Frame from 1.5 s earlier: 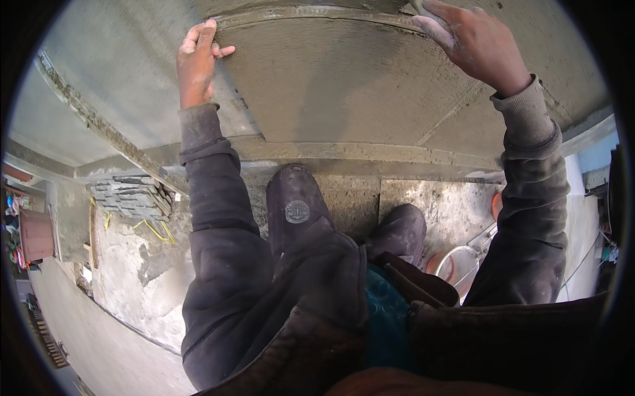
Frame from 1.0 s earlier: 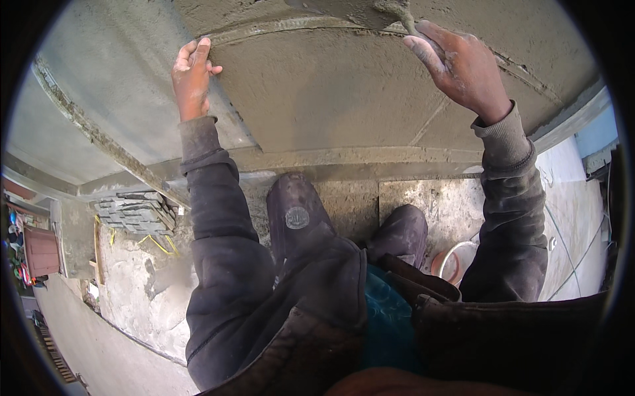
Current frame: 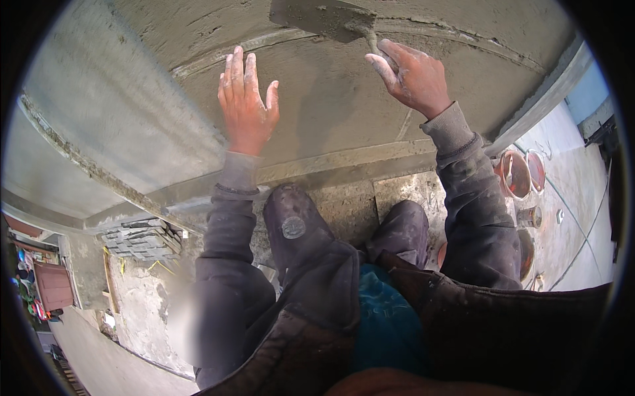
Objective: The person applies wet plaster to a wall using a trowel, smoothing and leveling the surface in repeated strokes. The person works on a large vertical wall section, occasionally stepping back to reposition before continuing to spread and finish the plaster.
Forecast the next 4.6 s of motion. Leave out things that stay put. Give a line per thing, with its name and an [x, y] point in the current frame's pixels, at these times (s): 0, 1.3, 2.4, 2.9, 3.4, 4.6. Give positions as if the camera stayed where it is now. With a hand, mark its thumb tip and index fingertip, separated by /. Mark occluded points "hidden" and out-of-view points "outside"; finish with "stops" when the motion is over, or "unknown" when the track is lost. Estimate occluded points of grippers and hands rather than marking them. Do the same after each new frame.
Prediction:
metal trowel with wooden handle: [342, 23] [222, 81] [283, 47] [321, 42] [394, 39] [424, 81]
left hand: [273, 83]/[252, 54] [241, 87]/[272, 70] [308, 58]/[341, 52] [357, 51]/[385, 49] [416, 56]/[434, 66] [266, 211]/[262, 206]
right hand: [369, 59]/[377, 46] [279, 99]/[265, 81] [335, 79]/[330, 57] [376, 75]/[371, 50] [427, 81]/[426, 60] [415, 109]/[415, 111]

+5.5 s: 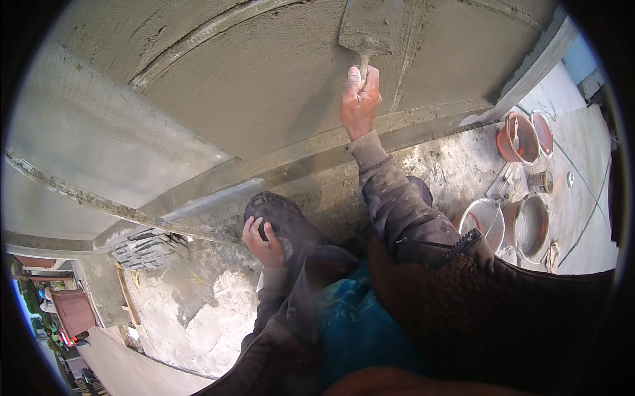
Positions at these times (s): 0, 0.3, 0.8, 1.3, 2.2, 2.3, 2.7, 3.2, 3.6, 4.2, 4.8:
metal trowel with wooden handle: [367, 35] [266, 58] [232, 75] [177, 115] [320, 39] [339, 36] [415, 36] [411, 20] [403, 23] [343, 25] [280, 37]
left hand: [268, 224]/[260, 219] [271, 224]/[263, 218] [273, 225]/[265, 219] [272, 226]/[263, 220] [270, 216]/[263, 211] [270, 213]/[263, 209] [273, 205]/[266, 201] [274, 203]/[266, 198] [269, 210]/[261, 205] stops
right hand: [343, 73]/[349, 73] [268, 102]/[276, 95] [240, 118]/[248, 110] [195, 143]/[205, 136] [333, 77]/[335, 83] [352, 73]/[352, 79] [411, 66]/[404, 72] [401, 51]/[404, 54] [387, 53]/[390, 58] [328, 67]/[335, 70] [268, 84]/[277, 83]

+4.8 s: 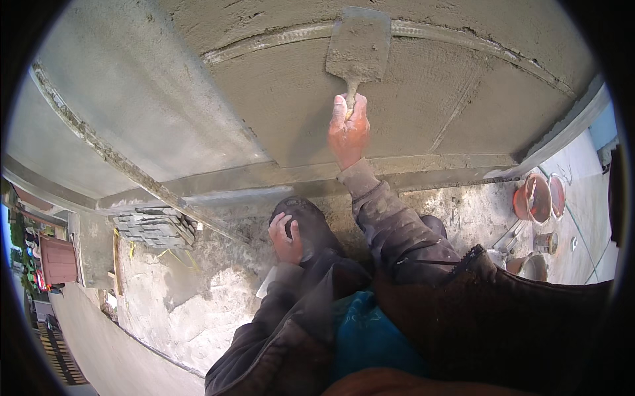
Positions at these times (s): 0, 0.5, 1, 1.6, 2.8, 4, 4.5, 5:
metal trowel with wooden handle: [356, 59] [242, 93] [276, 63] [520, 100] [510, 101] [525, 76] [512, 74] [542, 108]
left hand: [296, 223]/[289, 217] [297, 222]/[290, 215] [296, 220]/[290, 214] [304, 209]/[297, 204] stops
right hand: [335, 101]/[342, 102] [258, 127]/[269, 117] [307, 98]/[318, 91] [507, 112]/[498, 115] [496, 120]/[492, 120] [525, 103]/[522, 102] [510, 104]/[509, 103] [536, 121]/[531, 121]

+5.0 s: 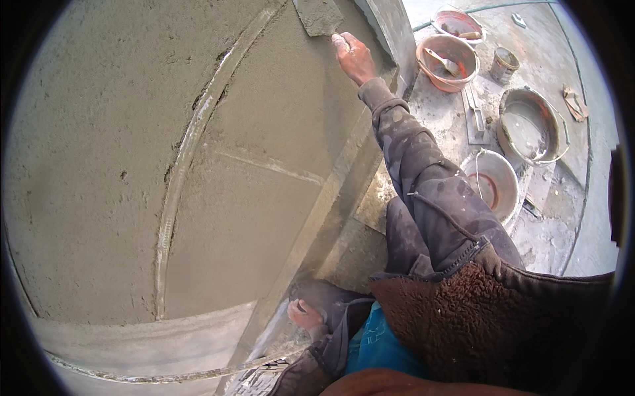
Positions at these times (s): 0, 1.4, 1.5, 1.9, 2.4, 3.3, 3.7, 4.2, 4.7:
metal trowel with wooden handle: [322, 22] [340, 9] [364, 55] [353, 209] [381, 215] [184, 114] outside [78, 28] [54, 152]
left hand: [302, 301]/[297, 301] [300, 300]/[298, 300] [301, 297]/[298, 297] [304, 296]/[303, 294] [308, 295]/[307, 292] [259, 327]/[268, 318] [240, 386]/[247, 383] outside outside
right hand: [335, 39]/[337, 43] [353, 20]/[346, 34] [368, 63]/[357, 76] [361, 230]/[366, 226] [380, 246]/[386, 248] [174, 187]/[202, 188] [90, 9]/[94, 26] [63, 55]/[72, 74] [51, 184]/[68, 176]

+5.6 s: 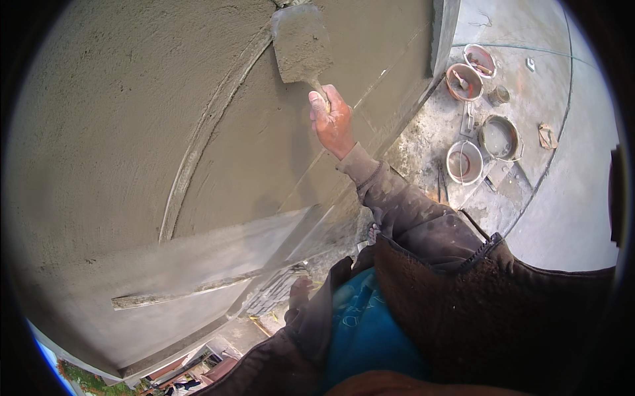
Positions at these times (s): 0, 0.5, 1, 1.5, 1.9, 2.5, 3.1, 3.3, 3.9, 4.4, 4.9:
metal trowel with wooden handle: [306, 61] [320, 53] [303, 66] [294, 85] [250, 146] [259, 135] [237, 173] [214, 204] [218, 222] [225, 140] [241, 75]
left hand: [305, 278]/[306, 275] [303, 278]/[306, 275] [304, 280]/[308, 277] [310, 287]/[313, 283] [310, 286]/[313, 285] [316, 282]/[320, 281] [316, 287]/[319, 284] [320, 291]/[323, 289] [318, 289]/[322, 288] [321, 268]/[323, 265] [342, 267]/[344, 267]
right hand: [314, 94]/[316, 100] [315, 94]/[326, 95] [302, 111]/[313, 108] [290, 131]/[299, 130] [262, 183]/[268, 173] [268, 184]/[274, 170] [244, 215]/[249, 202] [238, 227]/[240, 214] [250, 236]/[252, 223] [273, 159]/[264, 140] [269, 69]/[233, 76]

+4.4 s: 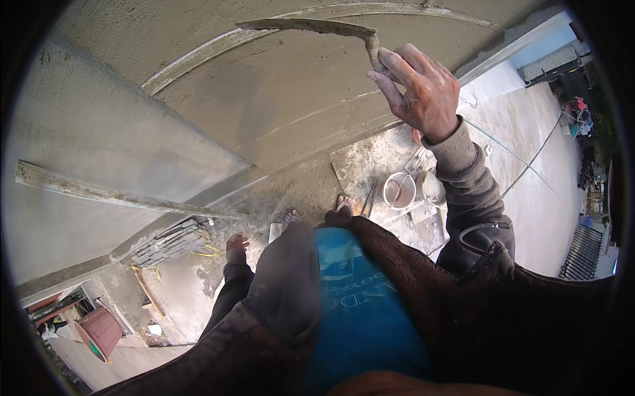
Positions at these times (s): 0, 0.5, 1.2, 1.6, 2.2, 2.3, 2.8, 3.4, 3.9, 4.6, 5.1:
metal trowel with wooden handle: [339, 32] [396, 10] [444, 48] [459, 63] [424, 55] [434, 55] outside [431, 8] [438, 11] [443, 24] [436, 26]
left hand: [239, 233]/[241, 232] [261, 239]/[261, 240] [259, 234]/[260, 234] [265, 245]/[263, 240] [250, 206]/[249, 205] [260, 185]/[257, 184] [275, 190]/[273, 191] [278, 213]/[278, 215] [298, 178]/[294, 180] outside [392, 1]/outside
right hand: [369, 75]/[379, 57] [418, 26]/[390, 5] [499, 22]/[502, 12] [452, 87]/[451, 91] [423, 89]/[417, 88] [430, 84]/[426, 82] [470, 26]/[464, 26] [435, 38]/[436, 39] [444, 43]/[440, 47] [414, 18]/[409, 16] [412, 8]/[400, 7]

